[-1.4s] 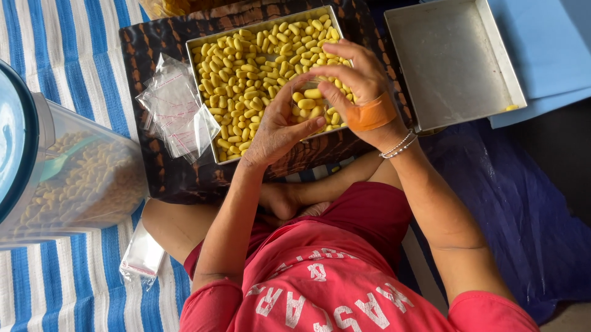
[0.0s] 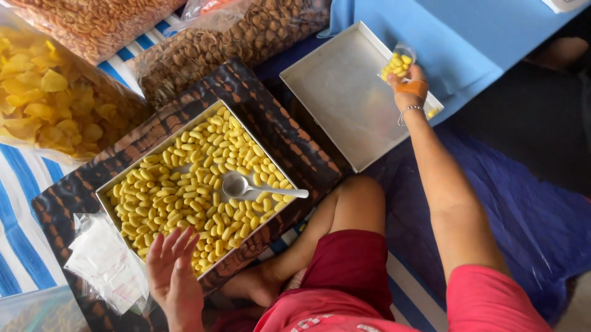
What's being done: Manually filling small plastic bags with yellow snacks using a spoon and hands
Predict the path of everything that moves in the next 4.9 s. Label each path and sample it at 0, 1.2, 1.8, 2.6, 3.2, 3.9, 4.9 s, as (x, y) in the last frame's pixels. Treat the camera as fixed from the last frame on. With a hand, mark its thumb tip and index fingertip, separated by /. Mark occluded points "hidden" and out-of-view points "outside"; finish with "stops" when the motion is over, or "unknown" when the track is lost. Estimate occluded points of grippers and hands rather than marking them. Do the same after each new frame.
small clear bag of yellow snacks: (398, 65) (388, 77) (378, 85) stops
small clear plastic bag: hidden hidden (127, 271) (117, 275) (160, 271) (166, 271) (140, 292)
left hand: (184, 259)/(160, 235) (154, 250)/(141, 244) (124, 272)/(118, 272) (94, 298)/(106, 297) (158, 297)/(153, 264) (150, 286)/(153, 273) (112, 312)/(135, 248)
right hand: (390, 76)/(402, 67) (363, 108)/(371, 92) (292, 205)/(290, 194) (202, 270)/(193, 252) (169, 264)/(165, 242) (170, 260)/(172, 248) (157, 302)/(148, 311)

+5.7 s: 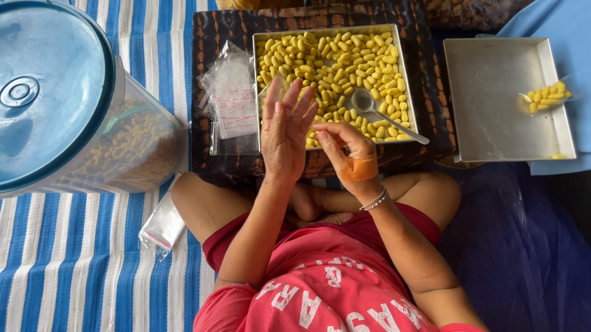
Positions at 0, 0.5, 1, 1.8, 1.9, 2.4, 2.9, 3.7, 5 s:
small clear plastic bag: (300, 120) (304, 126) (293, 135) (239, 131) (237, 132) (232, 131) (226, 131) (259, 106) (291, 88)
metal spoon: (386, 117) (386, 117) (386, 117) (380, 112) (381, 112) (376, 111) (299, 62) (365, 83) (314, 77)
left hand: (276, 106)/(275, 79) (299, 126)/(289, 95) (295, 138)/(275, 96) (206, 114)/(213, 97) (206, 114)/(211, 99) (202, 113)/(208, 100) (196, 115)/(201, 103) (238, 90)/(242, 77) (270, 82)/(276, 68)
right hand: (319, 136)/(312, 126) (315, 128)/(307, 120) (319, 126)/(297, 132) (391, 122)/(393, 111) (389, 121)/(391, 113) (383, 120)/(382, 113) (309, 72)/(299, 63) (371, 86)/(368, 85) (321, 82)/(305, 64)

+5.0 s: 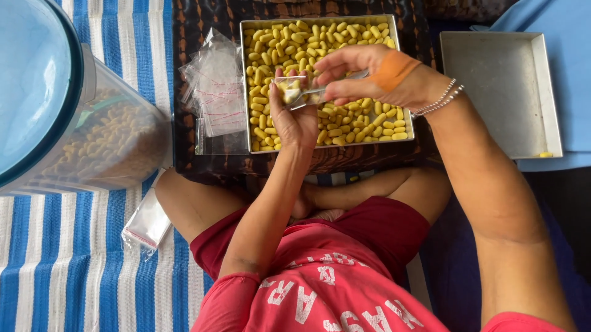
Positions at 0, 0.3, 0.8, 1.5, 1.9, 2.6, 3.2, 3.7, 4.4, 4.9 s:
small clear plastic bag: (294, 92) (312, 78) (324, 94) (319, 91) (289, 85) (278, 96) (318, 96) (314, 99) (314, 99) (291, 93)
metal spoon: (325, 88) (346, 54) (356, 70) (372, 83) (422, 94) (392, 103) (382, 82) (381, 79) (378, 88) (376, 114)
left hand: (272, 85)/(278, 69) (293, 66)/(298, 53) (300, 81)/(320, 70) (311, 94)/(310, 80) (268, 89)/(275, 77) (243, 95)/(265, 83) (288, 94)/(310, 90) (295, 96)/(311, 92) (296, 91)/(314, 83) (279, 100)/(282, 82)
right hand: (334, 95)/(316, 72) (366, 37)/(353, 30) (366, 65)/(356, 43) (409, 86)/(401, 65) (450, 89)/(450, 73) (430, 96)/(428, 84) (416, 77)/(416, 57) (417, 85)/(417, 60) (415, 102)/(417, 78) (403, 107)/(402, 91)

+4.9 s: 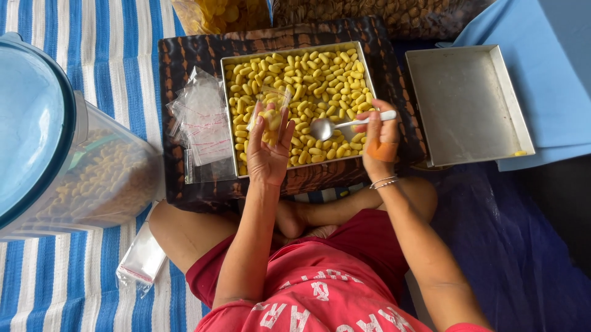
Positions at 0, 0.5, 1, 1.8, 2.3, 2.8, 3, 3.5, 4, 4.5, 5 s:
small clear plastic bag: (271, 113) (272, 118) (292, 117) (296, 116) (289, 109) (284, 112) (293, 112) (294, 117) (282, 106) (283, 102) (324, 107)
metal spoon: (351, 124) (364, 100) (340, 93) (340, 97) (357, 121) (376, 103) (388, 90) (355, 99) (370, 125) (365, 138) (365, 138)
left hand: (259, 120)/(261, 104) (262, 119)/(262, 107) (282, 120)/(282, 104) (286, 111)/(293, 106) (271, 113)/(283, 103) (267, 113)/(278, 106) (280, 118)/(280, 102) (279, 118)/(286, 105) (259, 114)/(272, 107) (266, 113)/(280, 104) (297, 114)/(315, 103)
right hand: (375, 114)/(373, 100) (404, 94)/(402, 81) (368, 94)/(367, 74) (371, 107)/(364, 87) (384, 113)/(381, 101) (419, 100)/(417, 86) (433, 89)/(437, 71) (387, 100)/(390, 80) (398, 127)/(404, 113) (393, 155)/(406, 140) (317, 140)/(342, 102)

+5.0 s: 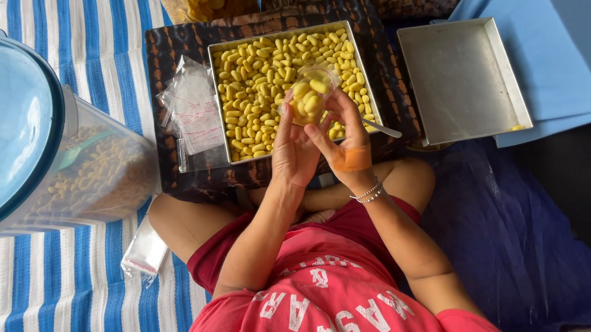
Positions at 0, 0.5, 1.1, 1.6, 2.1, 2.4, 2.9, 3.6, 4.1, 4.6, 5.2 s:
small clear plastic bag: (310, 95) (365, 93) (517, 100) (508, 98) (502, 102) stops
small clear plastic bag: hidden hidden hidden hidden hidden hidden hidden hidden hidden (191, 120) (261, 143)
left hand: (282, 103)/(302, 91) (302, 118)/(303, 95) (327, 187)/(339, 176) (342, 178)/(346, 177) (357, 158)/(354, 158) (350, 171)/(351, 165) (314, 195)/(321, 190) (301, 138)/(303, 123) (207, 121)/(196, 104) (198, 111)/(196, 109) (219, 131)/(248, 140)
right hand: (303, 129)/(326, 88) (355, 110)/(372, 77) (507, 99)/(534, 94) (497, 102)/(518, 96) (499, 104)/(524, 105) (499, 107)/(525, 109) (486, 129)/(518, 117) (420, 162)/(444, 148) (400, 170)/(413, 157) (392, 171)/(399, 159) (335, 180)/(348, 151)

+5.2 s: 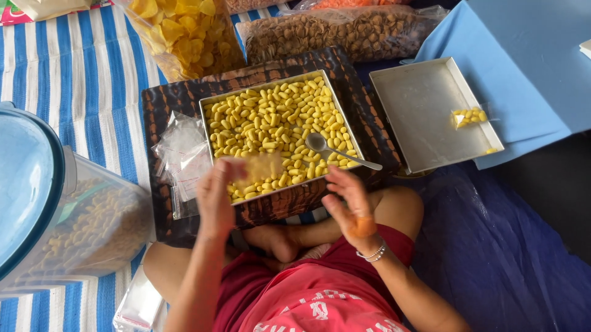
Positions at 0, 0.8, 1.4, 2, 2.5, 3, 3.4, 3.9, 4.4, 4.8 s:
small clear plastic bag: (254, 168) (307, 199) (309, 187) (315, 183) (296, 190) (281, 196) (280, 203) (275, 203) (284, 204) (277, 194)
left hand: (216, 160)/(242, 167) (292, 201)/(297, 200) (282, 176)/(287, 179) (307, 195)/(303, 180) (295, 188)/(292, 189) (288, 195)/(282, 203) (288, 197)/(282, 206) (281, 201)/(274, 207) (290, 206)/(287, 210) (276, 198)/(280, 204)
right hand: (324, 196)/(334, 169) (322, 190)/(323, 173) (330, 192)/(319, 173) (327, 176)/(328, 169) (314, 197)/(316, 171) (300, 219)/(295, 211) (299, 233)/(296, 219) (287, 242)/(283, 224) (298, 219)/(295, 201) (298, 214)/(301, 195)

